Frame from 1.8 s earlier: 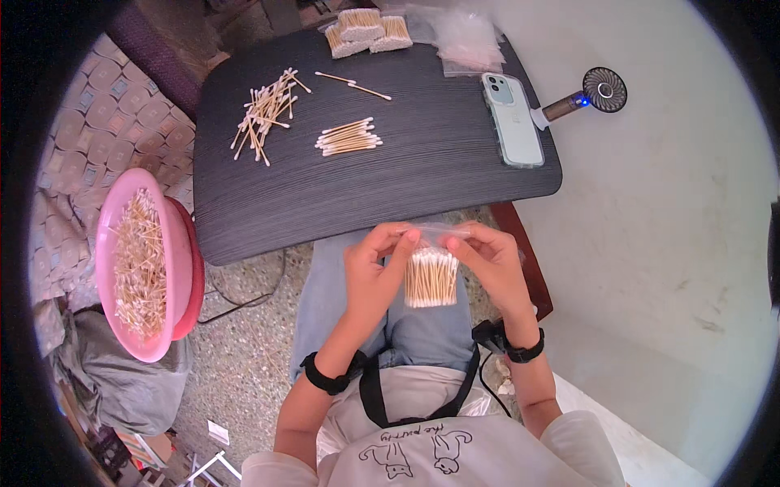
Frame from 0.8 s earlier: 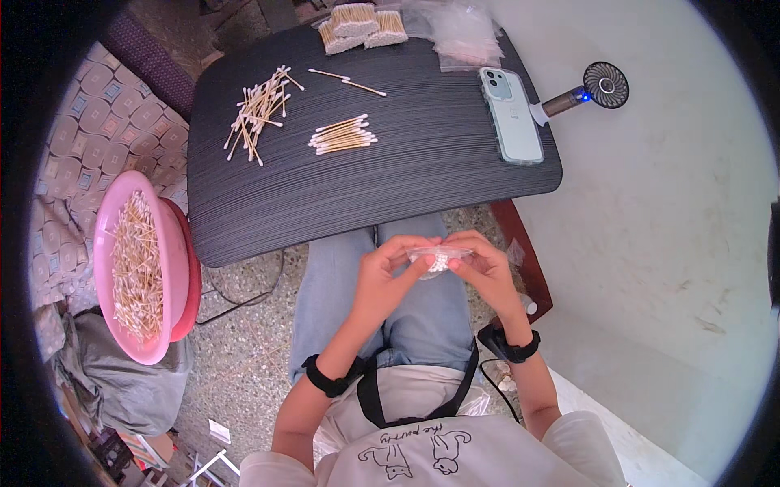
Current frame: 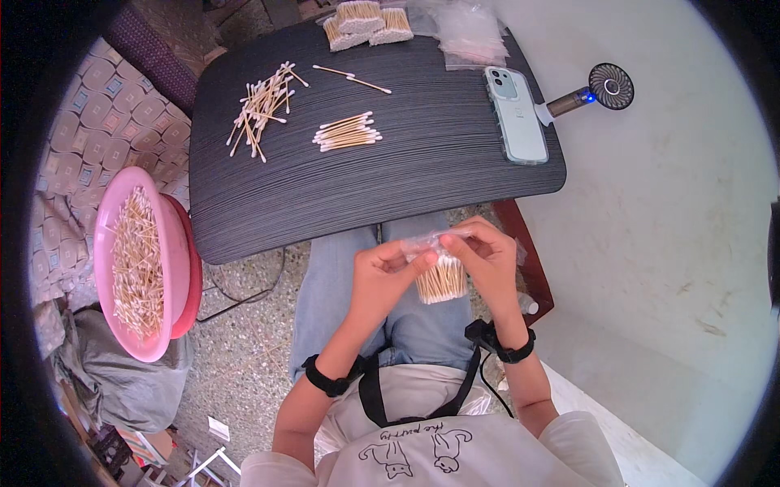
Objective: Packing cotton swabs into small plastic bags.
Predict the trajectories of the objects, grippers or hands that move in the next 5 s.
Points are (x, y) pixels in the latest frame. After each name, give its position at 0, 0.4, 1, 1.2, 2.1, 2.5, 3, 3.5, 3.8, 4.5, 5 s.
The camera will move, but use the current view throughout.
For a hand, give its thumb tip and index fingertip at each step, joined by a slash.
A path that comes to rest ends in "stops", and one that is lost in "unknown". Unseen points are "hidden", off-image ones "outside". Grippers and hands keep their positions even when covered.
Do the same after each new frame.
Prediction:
clear bag filled with cotton swabs: (440, 273) (430, 259) (436, 253) (439, 258) (431, 256) stops
left hand: (434, 262)/(431, 245) (410, 242)/(426, 239) (420, 253)/(430, 242) (423, 251)/(428, 242) (405, 243)/(405, 235) (403, 238)/(403, 229) (425, 248)/(424, 237) stops
right hand: (443, 243)/(444, 237) (446, 240)/(448, 233) (449, 248)/(449, 240) (448, 247)/(446, 238) (463, 240)/(461, 230) (461, 237)/(461, 226) (449, 242)/(450, 231) (449, 241)/(452, 230) (447, 245)/(449, 236) (441, 247)/(446, 239) (436, 246)/(441, 237)

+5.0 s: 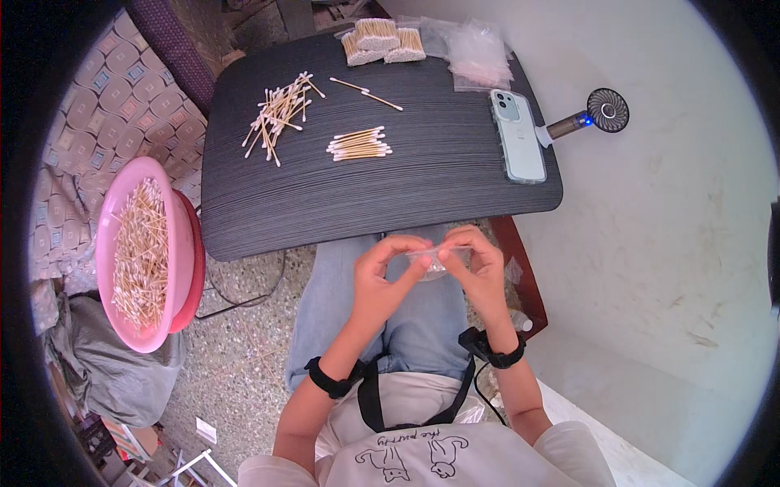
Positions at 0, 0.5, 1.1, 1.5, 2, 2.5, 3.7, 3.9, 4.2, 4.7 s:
left hand: (423, 259)/(421, 251) (419, 259)/(417, 252) (428, 262)/(427, 253) (427, 263)/(426, 255) (416, 256)/(423, 245) (407, 247)/(409, 238) (424, 266)/(423, 235) (426, 270)/(424, 232) (428, 277)/(426, 246) (414, 255)/(418, 234)
right hand: (437, 257)/(441, 249) (435, 259)/(440, 251) (434, 261)/(438, 252) (433, 262)/(436, 254) (441, 255)/(443, 245) (448, 252)/(452, 245) (445, 263)/(432, 247) (443, 262)/(428, 251) (438, 268)/(423, 260) (424, 263)/(417, 244)

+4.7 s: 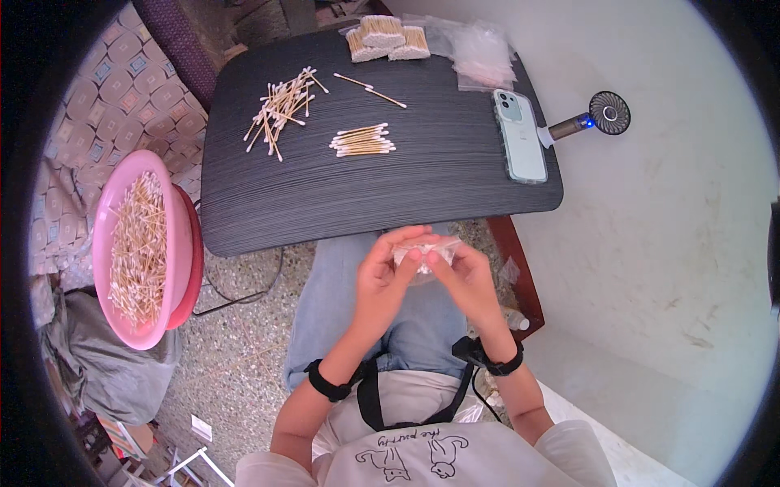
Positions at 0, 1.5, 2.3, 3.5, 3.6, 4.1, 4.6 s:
clear bag filled with cotton swabs: (425, 259) (440, 200) (335, 37) (327, 46) stops
left hand: (417, 252)/(421, 231) (392, 277)/(388, 243) (404, 293)/(415, 284) (316, 301)/(324, 294) (295, 321)/(300, 313) (303, 347)/(306, 340) (317, 358)/(318, 350)
right hand: (426, 261)/(420, 242) (449, 235)/(440, 217) (326, 34)/(342, 47) (458, 241)/(448, 226) (483, 291)/(477, 279) (448, 337)/(445, 329) (463, 338)/(459, 334)

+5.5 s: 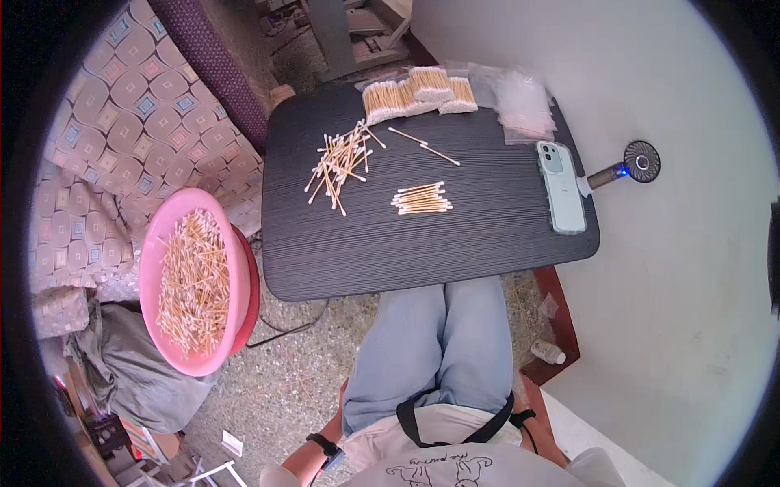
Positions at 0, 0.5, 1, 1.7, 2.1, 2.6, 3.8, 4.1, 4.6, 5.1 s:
empty clear zip bag: hidden hidden hidden hidden hidden (533, 187) (504, 234) (511, 241) (527, 252) (519, 235)
left hand: (374, 389)/(372, 382) (369, 408)/(367, 401) (343, 386)/(343, 378) (402, 352)/(401, 346) (402, 351)/(402, 345) (434, 320)/(439, 304) (449, 261)/(459, 249) (374, 262)/(384, 257) (192, 420)/(212, 408) (448, 293)/(448, 272)
right hand: (491, 379)/(491, 376) (515, 382)/(515, 383) (512, 350)/(516, 347) (521, 127)/(521, 119) (525, 122)/(523, 118) (521, 224)/(531, 211) (512, 262)/(514, 255) (522, 266)/(524, 259) (537, 286)/(540, 281) (531, 257)/(535, 252)

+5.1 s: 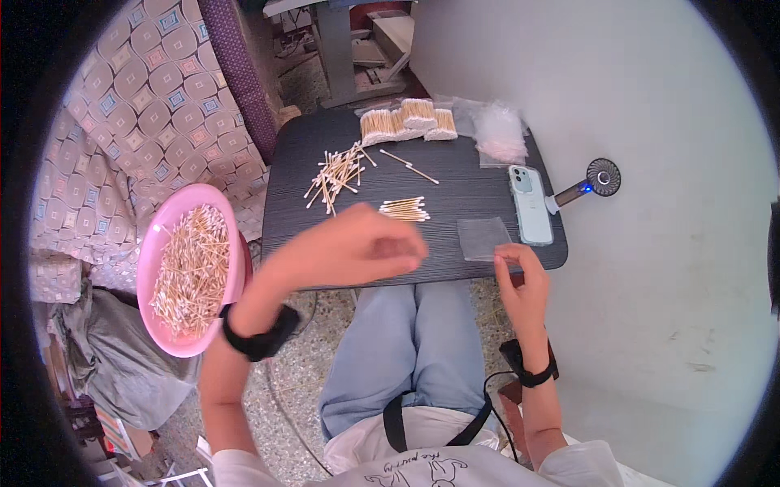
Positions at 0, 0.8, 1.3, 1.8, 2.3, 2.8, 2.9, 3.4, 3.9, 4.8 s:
empty clear zip bag: (484, 239) (477, 219) (477, 215) (479, 218) (478, 201) stops
jumbled pile of cotton swabs: (338, 173) (338, 173) (338, 173) (338, 173) (338, 173) (338, 173) (341, 172) (345, 171) (370, 198) (384, 196)
left hand: (415, 274)/(416, 260) (466, 245)/(463, 234) (465, 233)/(461, 224) (462, 237)/(461, 223) (460, 235)/(455, 213) (347, 216)/(339, 180) (343, 206)/(333, 166) (328, 198)/(330, 176) (344, 223)/(351, 199) (383, 229)/(386, 199)
right hand: (497, 260)/(501, 255) (484, 240)/(488, 235) (491, 243)/(496, 233) (486, 246)/(493, 238) (489, 230)/(497, 224) (460, 265)/(463, 248) (450, 269)/(450, 253) (448, 284)/(446, 271) (451, 279)/(448, 266) (405, 233)/(413, 198)

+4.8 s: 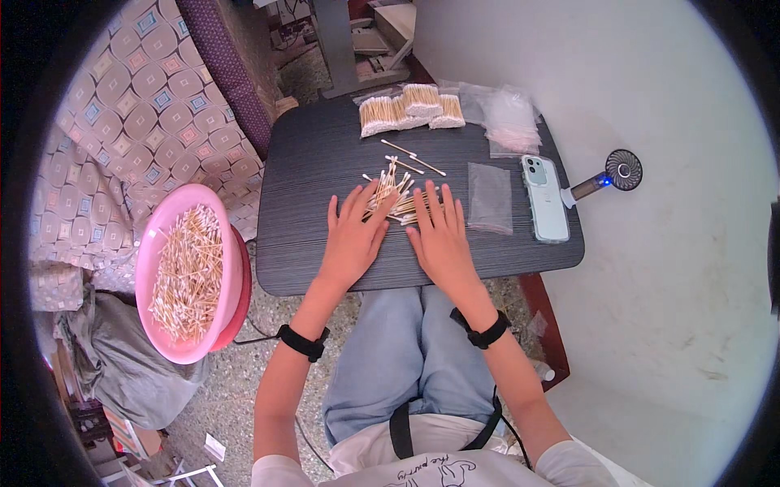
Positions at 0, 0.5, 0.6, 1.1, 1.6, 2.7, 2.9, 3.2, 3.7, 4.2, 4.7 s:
jumbled pile of cotton swabs: (388, 191) (365, 174) (361, 174) (353, 183) stops
aligned bundle of cotton swabs: (412, 208) (419, 216) (418, 222) (416, 227) (420, 226) (415, 236) (414, 237) (417, 239) (417, 241) (428, 274) (451, 280)
left hand: (388, 226)/(390, 193) (361, 205)/(367, 184) (356, 203)/(363, 180) (414, 262)/(410, 221) (416, 250)/(412, 210) (407, 247)/(407, 209) (404, 248)/(409, 218) (406, 251)/(408, 231) (402, 247)/(401, 237) (416, 283)/(411, 270) (441, 272)/(452, 267)
right hand: (411, 230)/(419, 193) (420, 230)/(417, 203) (420, 237)/(417, 209) (428, 249)/(426, 214) (431, 243)/(432, 205) (428, 249)/(419, 213) (433, 252)/(420, 222) (428, 248)/(424, 234) (428, 245)/(429, 237) (434, 279)/(433, 269) (462, 285)/(453, 285)

